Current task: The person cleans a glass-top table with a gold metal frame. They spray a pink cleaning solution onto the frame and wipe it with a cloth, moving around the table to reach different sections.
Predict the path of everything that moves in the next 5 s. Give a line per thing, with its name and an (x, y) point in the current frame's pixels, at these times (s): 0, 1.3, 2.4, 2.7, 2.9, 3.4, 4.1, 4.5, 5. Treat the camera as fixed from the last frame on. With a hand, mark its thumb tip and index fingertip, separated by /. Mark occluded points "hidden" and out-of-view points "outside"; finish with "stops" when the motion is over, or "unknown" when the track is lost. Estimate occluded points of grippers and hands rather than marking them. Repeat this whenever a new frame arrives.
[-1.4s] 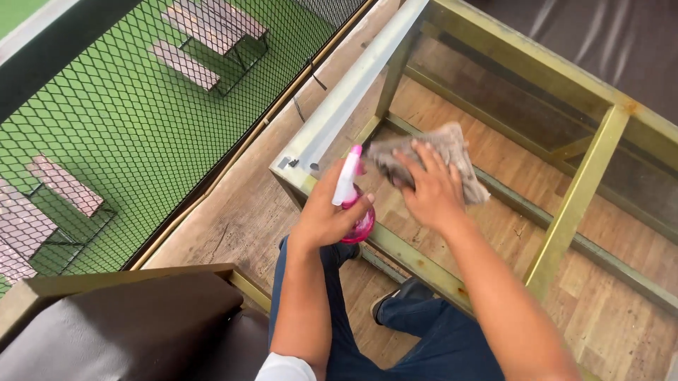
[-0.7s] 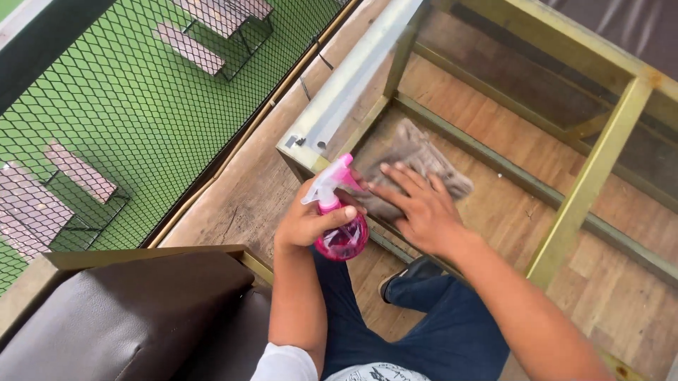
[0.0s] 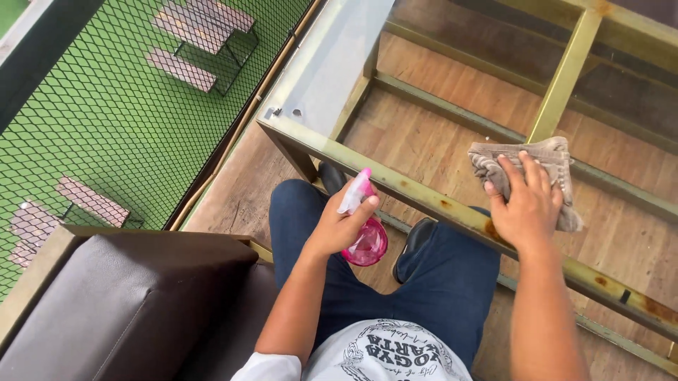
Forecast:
pink spray bottle: (362, 224) outside outside outside hidden hidden outside hidden outside
brown striped cloth: (527, 180) (614, 257) outside outside hidden hidden hidden hidden outside
left hand: (376, 193)/(375, 201) outside unknown
right hand: (490, 183)/(502, 159) (584, 268)/(575, 233) outside outside unknown

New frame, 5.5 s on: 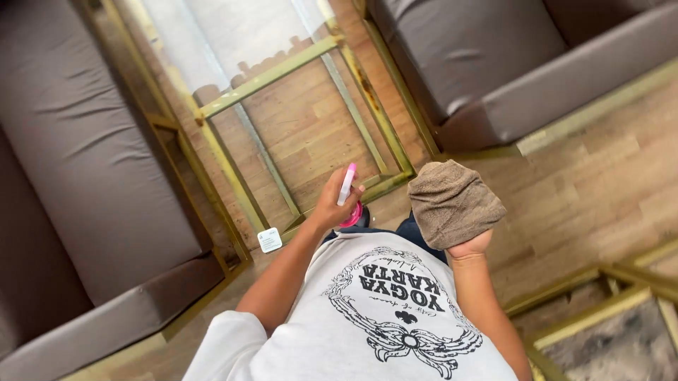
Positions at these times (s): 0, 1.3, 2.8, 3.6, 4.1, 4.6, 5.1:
pink spray bottle: (349, 198) (385, 176) (388, 46) (383, 34) (379, 36) (392, 54) (412, 86)
brown striped cloth: (453, 203) (370, 109) (302, 40) (298, 10) stops
left hand: (361, 186)/(357, 177) (370, 166)/(360, 169) (373, 48)/(372, 55) (363, 33)/(368, 35) (361, 30)/(354, 42) (374, 57)/(379, 59) (399, 95)/(400, 97)
right hand: (477, 210)/(424, 199) (363, 88)/(355, 102) (326, 23)/(306, 47) (323, 1)/(298, 18) (324, 1)/(300, 17) (322, 4)/(301, 17) (326, 11)/(306, 26)

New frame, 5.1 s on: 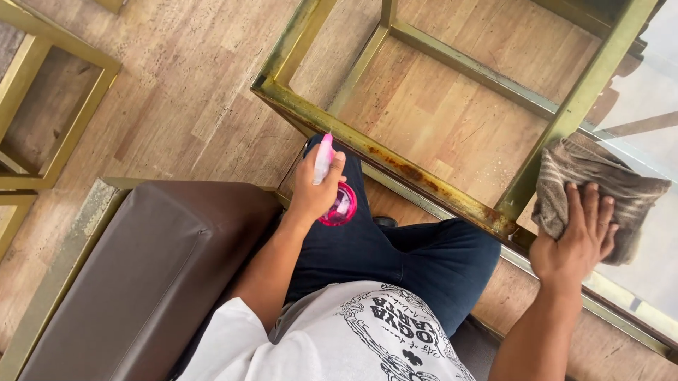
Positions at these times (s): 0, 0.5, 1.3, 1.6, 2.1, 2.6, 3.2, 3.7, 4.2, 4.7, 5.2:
pink spray bottle: (332, 185) (329, 181) (318, 162) (304, 146) (303, 164) (297, 157) (289, 182) (288, 161) (279, 171) (288, 176) (279, 184)
brown striped cloth: (595, 198) (462, 61) (558, 68) (469, 174) (530, 16) (499, 209) (466, 0) (402, 148) (338, 20) (384, 136) outside
left hand: (344, 154)/(342, 161) (343, 157)/(341, 156) (328, 143)/(330, 136) (306, 125)/(307, 116) (306, 144)/(308, 134) (296, 133)/(300, 127) (289, 162)/(295, 154) (290, 141)/(295, 132) (280, 153)/(281, 143) (291, 158)/(291, 148) (280, 164)/(281, 155)
right hand: (542, 232)/(566, 186) (410, 103)/(423, 60) (500, 77)/(524, 42) (429, 209)/(436, 167) (477, 36)/(494, 3) (455, 237)/(464, 200) (418, 41)/(427, 7) (373, 195)/(364, 154) (310, 77)/(305, 40) (367, 185)/(352, 150) (316, 25)/outside

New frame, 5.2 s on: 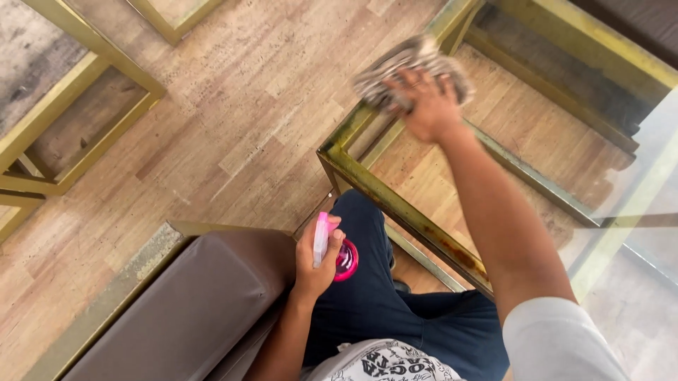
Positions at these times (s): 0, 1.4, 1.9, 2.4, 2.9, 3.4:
pink spray bottle: (334, 251) (402, 226) (450, 219) (454, 215) stops
brown striped cloth: (411, 77) (491, 116) (548, 227) (610, 161) (568, 261) (597, 234)
left hand: (339, 232)/(338, 221) (406, 210)/(410, 197) (461, 206)/(462, 190) (475, 204)/(476, 185) (472, 202)/(478, 183) (470, 207)/(475, 186)
right hand: (389, 109)/(386, 80) (455, 150)/(463, 115) (510, 254)/(525, 217) (554, 181)/(577, 150) (522, 273)/(541, 241) (540, 250)/(564, 220)

